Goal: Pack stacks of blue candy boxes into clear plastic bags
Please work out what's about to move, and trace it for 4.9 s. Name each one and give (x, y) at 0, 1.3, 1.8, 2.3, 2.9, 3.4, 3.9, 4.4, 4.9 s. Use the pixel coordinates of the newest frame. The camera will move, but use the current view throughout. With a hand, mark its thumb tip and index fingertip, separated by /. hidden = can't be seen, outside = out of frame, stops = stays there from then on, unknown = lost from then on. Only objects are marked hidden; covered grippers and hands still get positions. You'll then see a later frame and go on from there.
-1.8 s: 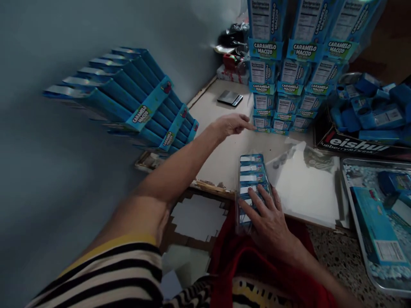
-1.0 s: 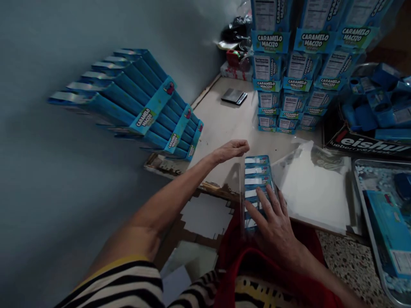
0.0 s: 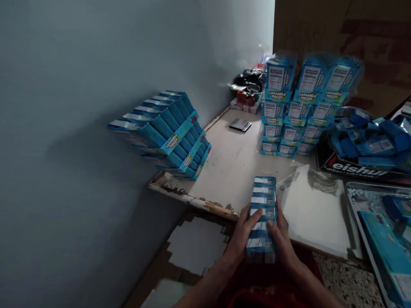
blue candy box pack in clear wrap: (262, 216) (251, 135) stops
tray of blue candy boxes: (157, 121) (157, 121) hidden hidden (253, 212) (255, 219) (258, 242) (256, 233) (256, 233)
clear plastic bag: hidden hidden hidden hidden hidden (303, 203) (282, 159) (265, 173) (261, 177)
left hand: (264, 210)/(262, 204) (217, 140)/(208, 137) unknown
right hand: (268, 223)/(277, 199) (295, 220)/(295, 211) (314, 223)/(314, 214) (284, 217)/(289, 206) (298, 221)/(302, 222) (303, 213)/(303, 219) (271, 180)/(267, 181) (258, 187)/(259, 189) (275, 195)/(276, 197)

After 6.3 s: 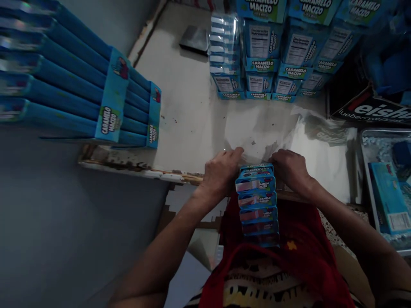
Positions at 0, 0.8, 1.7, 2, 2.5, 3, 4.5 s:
tray of blue candy boxes: (258, 204) (258, 204) (258, 204) (258, 204) (258, 204) (262, 206) (267, 200)
clear plastic bag: (256, 137) (255, 137) (251, 144) (253, 141) (246, 151) (253, 148) (259, 149)
left hand: (234, 163)/(241, 156) (243, 160)/(244, 164) (238, 176)/(241, 172) (230, 173)/(233, 174) (228, 185)/(231, 186) (234, 188)/(235, 190) (245, 185)/(233, 174)
right hand: (275, 162)/(274, 164) (275, 159)/(276, 163) (285, 165)/(284, 171) (278, 168)/(276, 171) (281, 182)/(275, 184) (282, 188)/(277, 187) (285, 180)/(280, 181)

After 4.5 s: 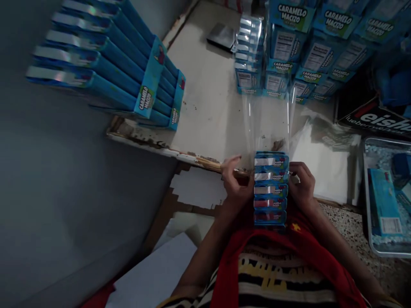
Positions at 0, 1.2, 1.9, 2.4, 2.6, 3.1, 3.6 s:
tray of blue candy boxes: (270, 188) (267, 197) (271, 161) (270, 157) (268, 156) (251, 26) (251, 26)
clear plastic bag: (270, 141) (264, 183) (269, 157) (268, 156) (266, 155) (251, 26) (251, 26)
left hand: (253, 172)/(243, 161) (252, 239)/(251, 210) (268, 203)/(259, 184) (265, 214)/(279, 213) (268, 210)/(279, 205) (262, 237)/(273, 235) (256, 216)/(243, 177)
right hand: (289, 173)/(285, 173) (291, 237)/(290, 224) (280, 203)/(283, 188) (292, 203)/(292, 192) (294, 202)/(292, 197) (318, 219)/(313, 203) (327, 205)/(317, 184)

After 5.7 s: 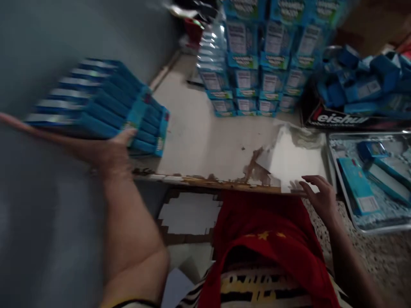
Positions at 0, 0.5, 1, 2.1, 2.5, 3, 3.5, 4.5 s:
tray of blue candy boxes: hidden hidden (244, 179) (254, 195) stops
clear plastic bag: hidden hidden hidden (286, 157) (281, 147) (257, 131) (252, 145) (249, 146)
right hand: (303, 181)/(301, 179) (299, 196)/(298, 178) (286, 181)/(283, 180) (285, 153)/(286, 155) (280, 143)/(279, 150) (276, 140)/(275, 143) (269, 163)/(270, 168) (272, 161)/(269, 165)

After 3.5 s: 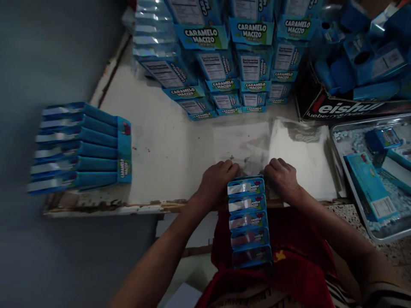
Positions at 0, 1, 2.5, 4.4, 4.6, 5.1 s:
clear plastic bag: (243, 150) (236, 162) (236, 158) (236, 160) (232, 158) (241, 161)
left hand: (232, 175)/(234, 173) (220, 181)/(223, 184) (227, 193)/(230, 189) unknown
right hand: (265, 169)/(268, 174) (267, 177)/(265, 181) (269, 183)/(265, 187) (271, 201)/(273, 192) (268, 199)/(267, 195) (269, 210)/(265, 211)

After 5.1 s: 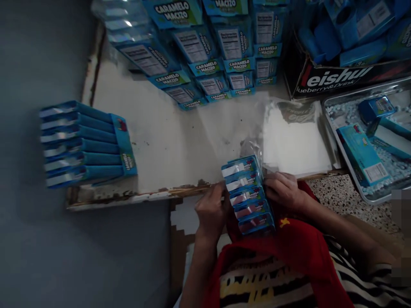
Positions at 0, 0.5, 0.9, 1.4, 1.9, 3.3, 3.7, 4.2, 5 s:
tray of blue candy boxes: (247, 195) (247, 195) (247, 196) (246, 195) (253, 198) (235, 159) (239, 152) (234, 159) (233, 154)
clear plastic bag: (234, 141) (230, 146) (230, 143) (229, 146) (236, 154) (238, 154) (240, 150) (235, 156) (236, 154)
left hand: (227, 188)/(228, 185) (235, 207)/(237, 208) (238, 198)/(230, 187) (236, 198)/(233, 192) (241, 204)/(241, 207) (252, 185)/(220, 166) (253, 187)/(219, 160) (246, 190)/(223, 180) (236, 195)/(231, 191)
right hand: (265, 184)/(261, 185) (273, 190)/(273, 194) (268, 189)/(266, 173) (268, 180)/(271, 183) (276, 189)/(276, 192) (267, 168)/(262, 164) (262, 181)/(261, 154) (262, 185)/(262, 182) (274, 179)/(274, 172)

